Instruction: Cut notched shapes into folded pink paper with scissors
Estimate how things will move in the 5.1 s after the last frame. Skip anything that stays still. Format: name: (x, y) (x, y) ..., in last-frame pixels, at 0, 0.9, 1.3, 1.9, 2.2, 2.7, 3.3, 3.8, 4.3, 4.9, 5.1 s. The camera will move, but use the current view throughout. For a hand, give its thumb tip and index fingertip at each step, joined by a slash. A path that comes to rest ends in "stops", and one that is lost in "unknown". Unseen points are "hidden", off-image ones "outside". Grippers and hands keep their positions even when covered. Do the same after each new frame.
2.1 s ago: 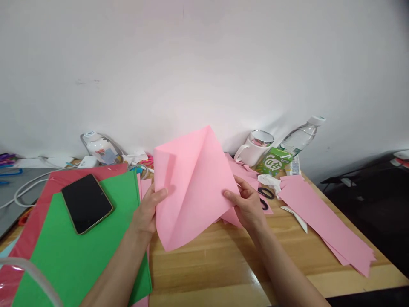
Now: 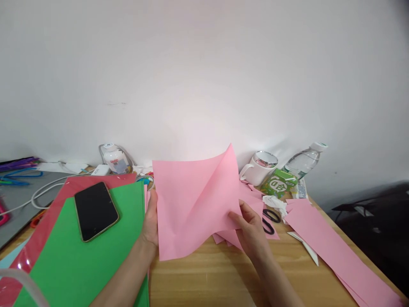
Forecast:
pink paper square with diagonal crease: (195, 203) (198, 201) (200, 200) (199, 200) (206, 213) (215, 200) (214, 192) (219, 192) (210, 203) (212, 212) (209, 212)
left hand: (158, 190)/(179, 188) (161, 188)/(185, 188) (161, 188)/(186, 188) (162, 188)/(184, 186) (187, 230)/(200, 192) (208, 243)/(216, 212) (204, 225)/(211, 204) (195, 222)/(211, 203) (185, 196)/(186, 190) (188, 202)/(191, 201) (188, 203)/(191, 199)
right hand: (229, 211)/(228, 200) (231, 208)/(230, 194) (232, 208)/(234, 191) (231, 209)/(234, 190) (232, 206)/(232, 191) (238, 203)/(232, 193) (247, 197)/(235, 193) (235, 205)/(230, 197) (246, 215)/(237, 199) (236, 226)/(232, 193) (233, 226)/(230, 193)

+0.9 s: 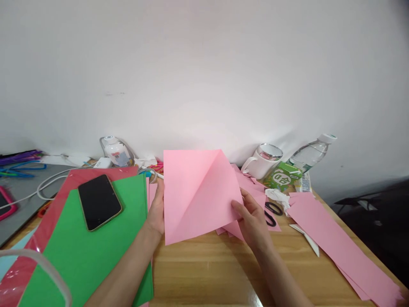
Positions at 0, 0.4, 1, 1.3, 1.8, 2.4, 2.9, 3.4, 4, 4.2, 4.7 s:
pink paper square with diagonal crease: (199, 193) (201, 192) (201, 192) (208, 204) (217, 192) (216, 184) (221, 184) (212, 195) (213, 204) (211, 204) (211, 218)
left hand: (162, 181)/(186, 180) (163, 181)/(187, 180) (164, 180)/(185, 179) (189, 221)/(202, 184) (209, 233)/(217, 203) (205, 217)/(213, 196) (197, 214)/(213, 195) (187, 188)/(188, 182) (190, 194)/(192, 193) (189, 195)/(192, 192) (194, 192)/(197, 182)
right hand: (233, 201)/(232, 187) (233, 200)/(236, 183) (233, 201)/(236, 183) (234, 198)/(234, 184) (240, 195)/(234, 186) (249, 189)/(237, 185) (237, 197)/(232, 189) (248, 207)/(239, 191) (238, 218)/(234, 186) (235, 218)/(232, 186) (237, 208)/(222, 191)

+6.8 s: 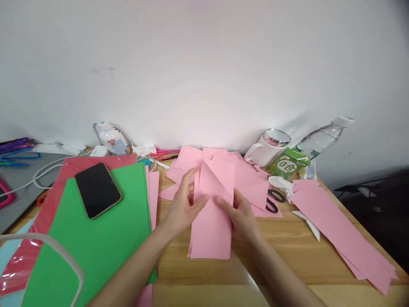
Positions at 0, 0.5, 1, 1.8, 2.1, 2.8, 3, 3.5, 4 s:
pink paper square with diagonal crease: (212, 211) (224, 199) (218, 196) (219, 193) stops
left hand: (209, 195)/(198, 174) (206, 207)/(205, 190) (192, 182)/(183, 170) (192, 182)/(190, 184) (188, 178)/(190, 175) (188, 178)/(190, 177) (188, 177)/(189, 175) (189, 175)/(187, 174) (191, 177)/(190, 177)
right hand: (218, 199)/(216, 189) (249, 180)/(254, 174) (245, 184)/(243, 181) (244, 188)/(243, 181) (244, 189)/(243, 182) (245, 189)/(242, 183) (247, 185)/(244, 185) (249, 183)/(254, 196) (250, 182)/(251, 192)

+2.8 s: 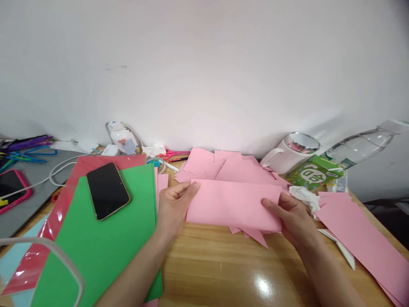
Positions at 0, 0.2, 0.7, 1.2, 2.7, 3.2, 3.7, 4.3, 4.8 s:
left hand: (202, 185)/(203, 183) (201, 184)/(202, 182) (202, 181)/(199, 179) (204, 184)/(202, 182) (199, 182)/(196, 180) (197, 181)/(194, 181) (197, 180)/(193, 182) stops
right hand: (264, 200)/(260, 192) (267, 195)/(262, 194) (270, 195)/(275, 208) (271, 193)/(271, 204) (275, 194)/(276, 202) (275, 192)/(274, 206) (276, 193)/(279, 209) (275, 193)/(282, 210) (277, 193)/(277, 207)

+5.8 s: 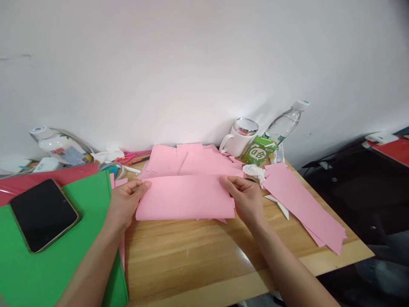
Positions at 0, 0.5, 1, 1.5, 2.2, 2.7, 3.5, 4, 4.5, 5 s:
pink paper square with diagonal crease: (185, 198) (186, 198) (189, 197) (189, 199) (182, 227) (196, 256) (201, 253) (197, 256) (197, 258) (198, 260)
left hand: (153, 184)/(152, 184) (153, 184)/(152, 185) (154, 184)/(154, 187) (154, 186)/(154, 188) (148, 212)/(139, 218) (155, 234)/(153, 241) (178, 243)/(190, 239) (202, 268)/(204, 249) (203, 305)/(208, 241) outside/(207, 238)
right hand: (222, 180)/(219, 185) (222, 180)/(221, 186) (224, 179)/(223, 181) (221, 179)/(222, 182) (216, 203)/(221, 211) (232, 228)/(233, 236) (233, 228)/(231, 233) (219, 246)/(214, 251) (204, 288)/(206, 294) (245, 286)/(251, 297)

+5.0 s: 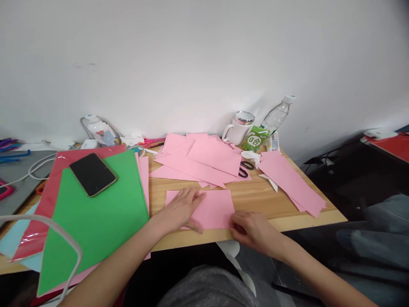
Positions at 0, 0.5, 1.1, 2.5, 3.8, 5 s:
pink paper square with diagonal crease: (201, 210) (201, 209) (200, 211) (182, 183) (229, 165) (229, 170)
left hand: (207, 235)/(208, 197) (209, 231)/(205, 196) (178, 234)/(183, 191) (180, 172)/(180, 180) (174, 167)/(178, 167) (183, 276)/(190, 263)
right hand: (235, 227)/(238, 234) (203, 260)/(203, 218) (211, 246)/(195, 227) (203, 160)/(206, 155) (199, 179)/(194, 168) (203, 181)/(196, 183)

